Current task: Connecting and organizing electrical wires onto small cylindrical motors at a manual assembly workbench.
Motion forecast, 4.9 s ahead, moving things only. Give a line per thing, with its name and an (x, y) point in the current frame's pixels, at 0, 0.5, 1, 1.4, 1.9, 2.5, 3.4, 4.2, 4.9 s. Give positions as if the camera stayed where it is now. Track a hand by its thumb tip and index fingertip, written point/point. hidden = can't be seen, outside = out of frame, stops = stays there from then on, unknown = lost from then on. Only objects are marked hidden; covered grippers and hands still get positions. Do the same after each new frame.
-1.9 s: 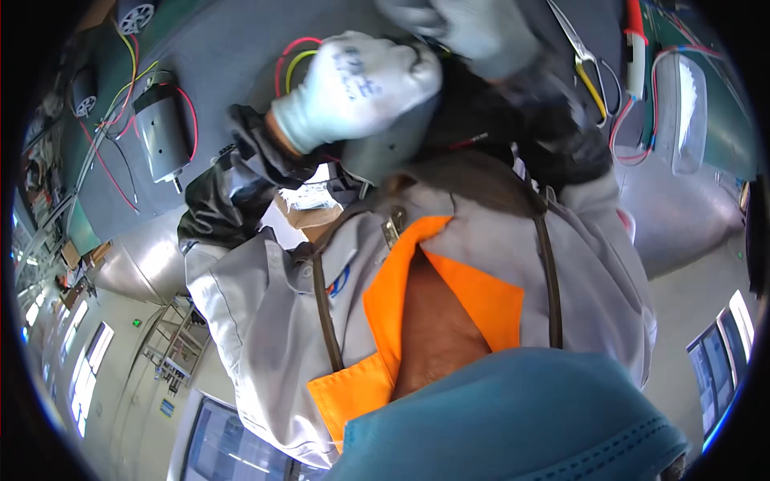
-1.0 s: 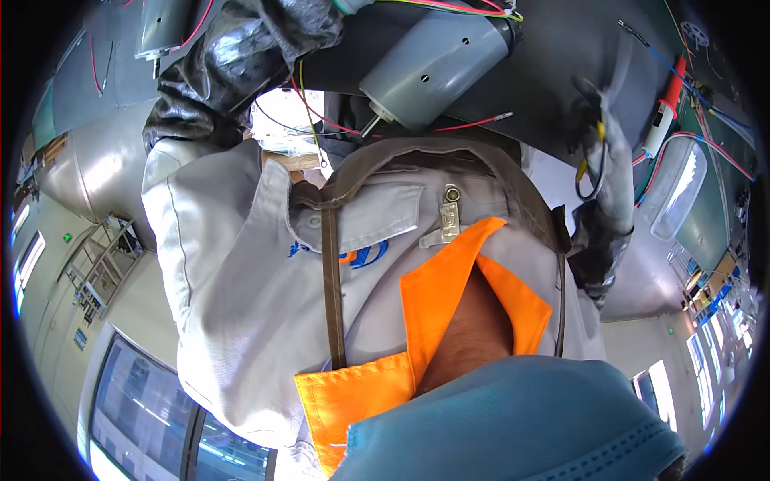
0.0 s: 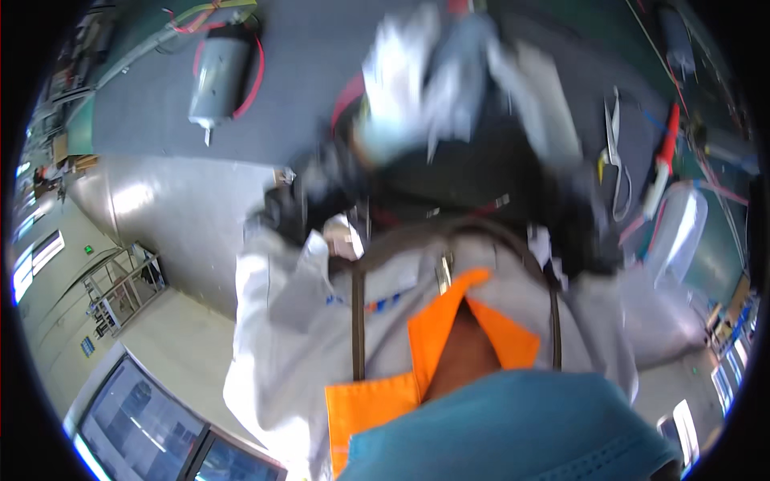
grey cylindrical motor with wires: (457, 75) hidden hidden hidden hidden hidden hidden outside hidden
red and white test probe: (664, 159) (664, 159) (664, 159) (664, 159) (664, 159) (664, 159) (664, 159) outside (662, 117)
blue test lead with clips: (629, 92) (629, 92) (491, 155) (517, 106) (515, 90) (519, 90) (516, 92) (518, 99) hidden
left hand: (455, 75)/(438, 28) (301, 93)/(319, 72) (397, 135)/(415, 121) (463, 100)/(492, 76) (477, 74)/(503, 70) (499, 50)/(501, 62) (474, 48)/(502, 50) (482, 68)/(508, 54) (295, 1)/outside
right hand: (484, 56)/(481, 64) (663, 154)/(666, 142) (480, 188)/(466, 162) (520, 140)/(543, 92) (511, 122)/(529, 83) (517, 116)/(530, 77) (653, 176)/(669, 172) (540, 18)/outside (617, 127)/(604, 88)

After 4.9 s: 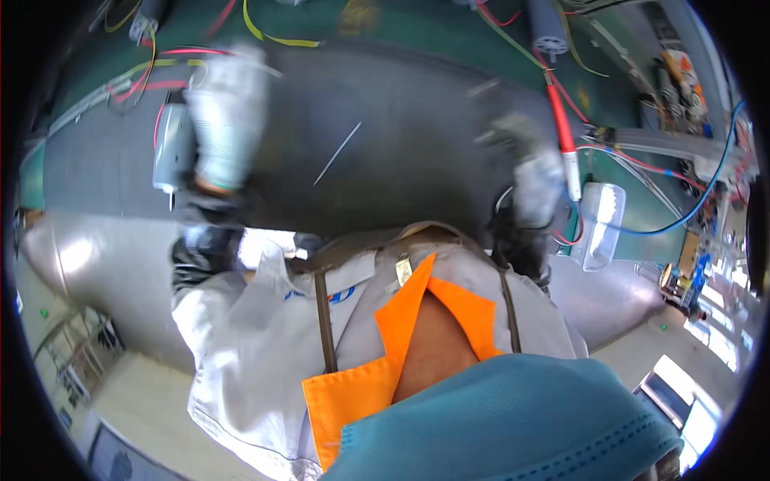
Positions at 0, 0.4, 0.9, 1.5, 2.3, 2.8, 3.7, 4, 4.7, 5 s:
grey cylindrical motor with wires: hidden hidden (409, 30) (371, 124) (370, 138) (375, 138) (325, 146) (318, 150) (342, 160) (342, 160)
white cable tie offcut: (337, 153) (320, 149) hidden hidden hidden hidden hidden hidden hidden hidden
left hand: (243, 77)/(242, 74) (308, 143)/(302, 123) (309, 103)/(311, 75) (353, 106)/(368, 69) (386, 93)/(393, 77) (324, 106)/(338, 110) (323, 116)/(300, 130) (299, 126)/(294, 123) (327, 115)/(302, 127) (318, 135)/(293, 132)
right hand: (506, 155)/(495, 124) (463, 16)/outside (419, 36)/(442, 6) (442, 146)/(422, 118) (478, 11)/outside (409, 154)/(410, 138) (470, 27)/outside outside (551, 210)/(542, 187) (590, 177)/(595, 175)

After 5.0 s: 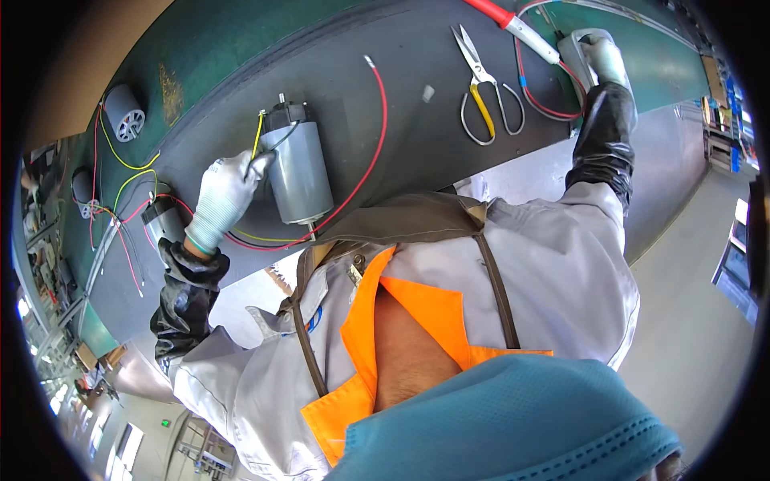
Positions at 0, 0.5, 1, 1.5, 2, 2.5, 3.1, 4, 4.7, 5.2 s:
grey cylindrical motor with wires: (297, 165) (297, 165) (297, 165) (297, 165) (318, 173) (326, 174) (328, 166) (328, 170) (320, 177) (320, 177)
scissors with a yellow handle: (481, 78) (481, 78) (481, 78) (481, 78) (481, 78) (481, 78) (481, 78) (481, 78) (470, 102) (407, 97)
white cable tie: hidden hidden (315, 146) (267, 176) (284, 118) (296, 108) (324, 91) (321, 105) (314, 114) (314, 114)
left hand: (270, 162)/(254, 170) (276, 156)/(270, 188) (248, 164)/(258, 192) (247, 183)/(263, 179) (279, 137)/(280, 132) (299, 114)/(296, 104) (322, 118)/(306, 122) (312, 154)/(298, 131) (257, 84)/(280, 63) (235, 126)/(254, 111)
right hand: (579, 42)/(583, 37) (593, 40)/(594, 34) (366, 81)/(351, 68) (297, 159)/(280, 154) (293, 95)/(280, 82) (306, 104)/(294, 97) (328, 49)/(325, 52) (344, 67)/(342, 56) (475, 129)/(464, 90) (431, 113)/(421, 72)

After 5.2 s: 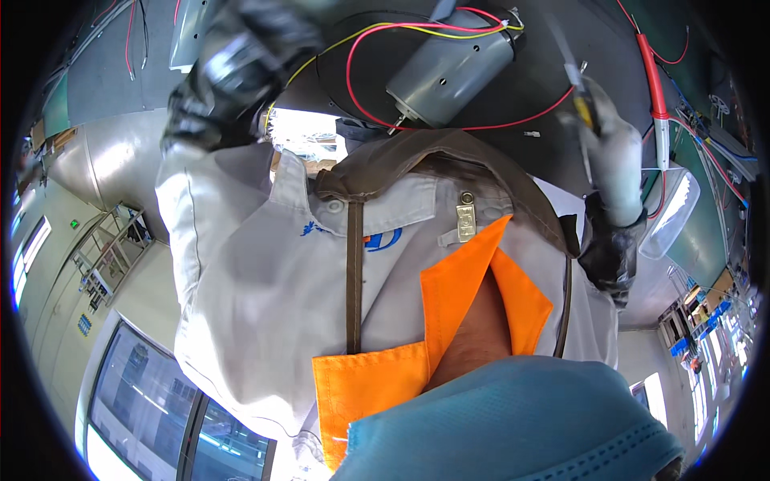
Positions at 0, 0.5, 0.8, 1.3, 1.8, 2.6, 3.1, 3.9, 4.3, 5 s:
grey cylindrical motor with wires: (452, 70) (464, 1) hidden hidden hidden hidden hidden hidden hidden hidden
scissors with a yellow handle: (580, 90) (618, 103) stops
red and white test probe: (658, 108) (658, 108) (658, 108) (658, 108) (658, 108) (658, 108) (658, 108) (658, 108) (658, 108) (606, 6)
left hand: outside (419, 1)/outside outside (332, 138)/(345, 133) outside/(505, 1) outside/(511, 16) outside/(508, 15) (478, 37)/(521, 3) (487, 21)/(507, 9) (472, 26)/(483, 10)
right hand: (570, 114)/(590, 81) outside (446, 15)/outside (611, 90)/(606, 76) (539, 58)/(543, 20) (536, 58)/(553, 22) (530, 61)/(546, 21) (532, 53)/(556, 19) (519, 63)/(532, 18) (615, 43)/(615, 21)

